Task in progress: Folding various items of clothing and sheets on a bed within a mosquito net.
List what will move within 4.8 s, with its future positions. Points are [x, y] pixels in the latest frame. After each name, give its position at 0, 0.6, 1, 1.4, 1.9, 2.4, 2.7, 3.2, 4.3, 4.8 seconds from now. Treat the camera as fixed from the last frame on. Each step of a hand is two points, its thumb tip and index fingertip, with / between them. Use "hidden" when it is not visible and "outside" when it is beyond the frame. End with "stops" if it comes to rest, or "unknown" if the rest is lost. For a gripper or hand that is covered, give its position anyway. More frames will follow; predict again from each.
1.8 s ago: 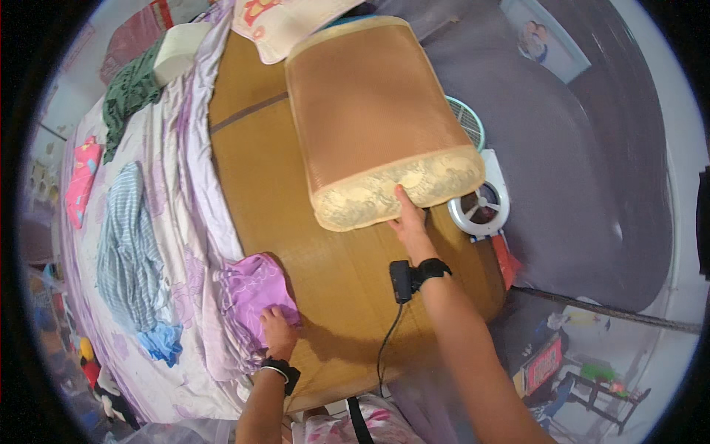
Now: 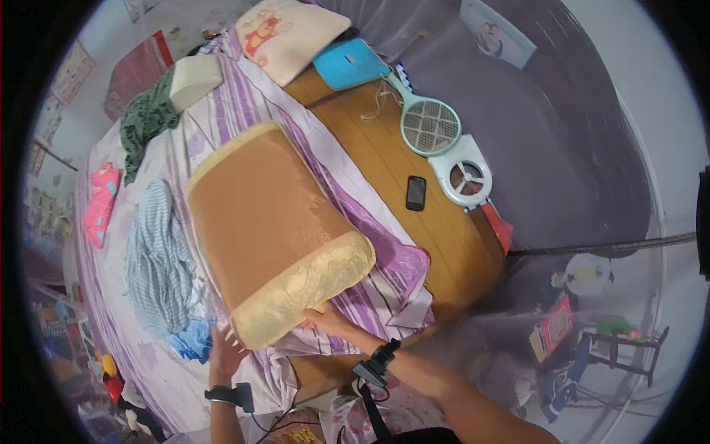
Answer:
tan woven pillow with yellow trim: [275, 231] [242, 221] [196, 245] [240, 173] [310, 193] stops
purple and white floral striped bed sheet: [266, 355] [266, 355] [312, 224] [393, 302] [278, 257] [239, 285] [254, 286] [260, 279] [252, 271] [226, 263]
left hand: [211, 324]/[234, 321] [166, 299]/[170, 286] [97, 322]/[92, 305] [113, 229]/[122, 210] [282, 298]/[283, 294] [347, 388]/[329, 374] [340, 375]/[327, 359] [344, 394]/[346, 388] [330, 409]/[334, 409] [341, 411]/[345, 414]
right hand: [300, 315]/[301, 320] [406, 263]/[418, 256] [472, 244]/[472, 243] [504, 244]/[504, 240] [504, 238]/[503, 235] [524, 236]/[519, 235] [525, 261]/[525, 265] [547, 263]/[558, 262] [469, 249]/[479, 236] [492, 242]/[494, 238]

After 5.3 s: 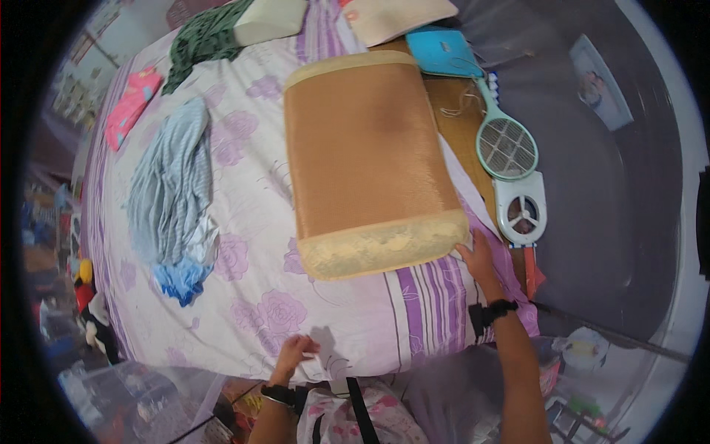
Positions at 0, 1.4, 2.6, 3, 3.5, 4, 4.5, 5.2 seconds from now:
tan woven pillow with yellow trim: [372, 164] [344, 186] [314, 201] [300, 207] [316, 195] stops
purple and white floral striped bed sheet: [266, 200] [266, 200] [266, 200] [266, 200] [266, 200] [266, 200] [419, 192] [460, 170]
left hand: [306, 335]/[312, 341] [263, 228]/[257, 217] [252, 292]/[245, 284] [247, 294]/[235, 288] [280, 185]/[278, 169] [354, 77]/[352, 74] [412, 138]/[418, 129] [458, 201]/[457, 189]
right hand: [460, 244]/[476, 229] [429, 232]/[420, 236] [408, 271]/[412, 258] [397, 292]/[404, 272] [455, 260]/[447, 277] [444, 268]/[438, 281] [433, 272]/[425, 284] [427, 288]/[431, 274]

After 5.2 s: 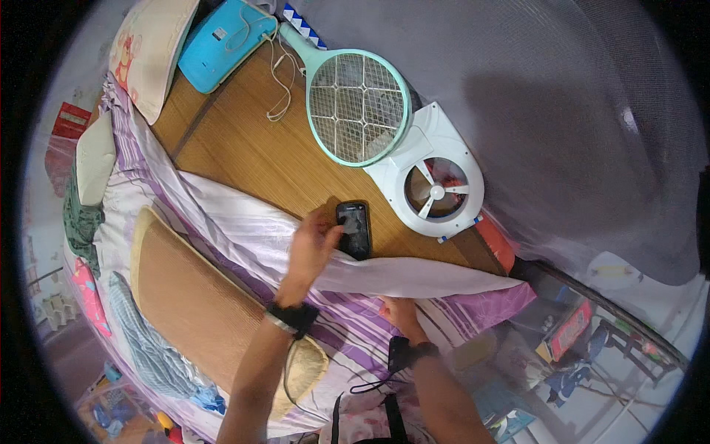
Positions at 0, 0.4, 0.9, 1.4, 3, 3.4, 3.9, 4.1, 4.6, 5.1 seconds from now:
tan woven pillow with yellow trim: [205, 311] [205, 311] [205, 311] [205, 311] [205, 311] [205, 311] [205, 311] [205, 311] [209, 339] [233, 281]
purple and white floral striped bed sheet: [244, 272] [244, 272] [244, 272] [281, 282] [256, 266] stops
black smartphone: [354, 229] [353, 246] [341, 335] stops
left hand: [336, 227]/[326, 210] [356, 242]/[344, 230] [265, 262]/[259, 258] [226, 116]/[222, 103] [255, 362]/[232, 340] [286, 367]/[254, 339] [281, 368]/[250, 343] [230, 369]/[218, 360] [218, 402]/[224, 387] [257, 367]/[248, 352]
right hand: [381, 307]/[377, 291] [380, 307]/[377, 291] [384, 300]/[378, 288] [370, 292]/[371, 294] [374, 281]/[376, 298] [394, 294]/[392, 300] [477, 283]/[489, 262] [445, 292]/[458, 280] [244, 371]/[262, 348] [372, 298]/[376, 278]

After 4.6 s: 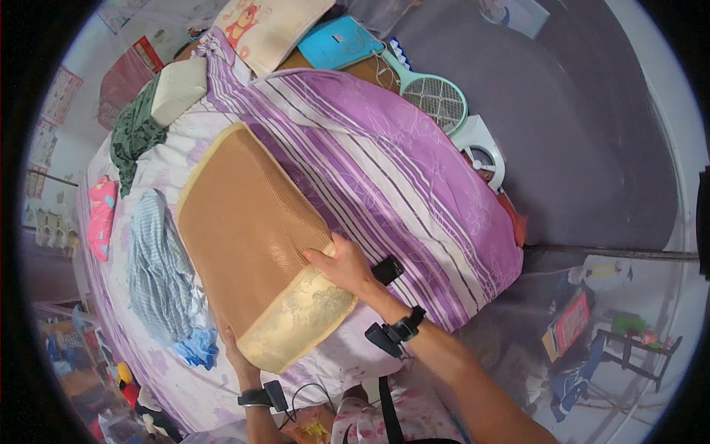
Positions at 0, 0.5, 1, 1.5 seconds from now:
tan woven pillow with yellow trim: [261, 244] [316, 192] [289, 208] [281, 236]
left hand: [226, 329]/[238, 319] [306, 277]/[298, 264] [302, 314]/[280, 298] outside/[308, 443]
right hand: [310, 253]/[328, 246] [426, 225]/[430, 213] [376, 366]/[380, 360] [344, 417]/[346, 408]

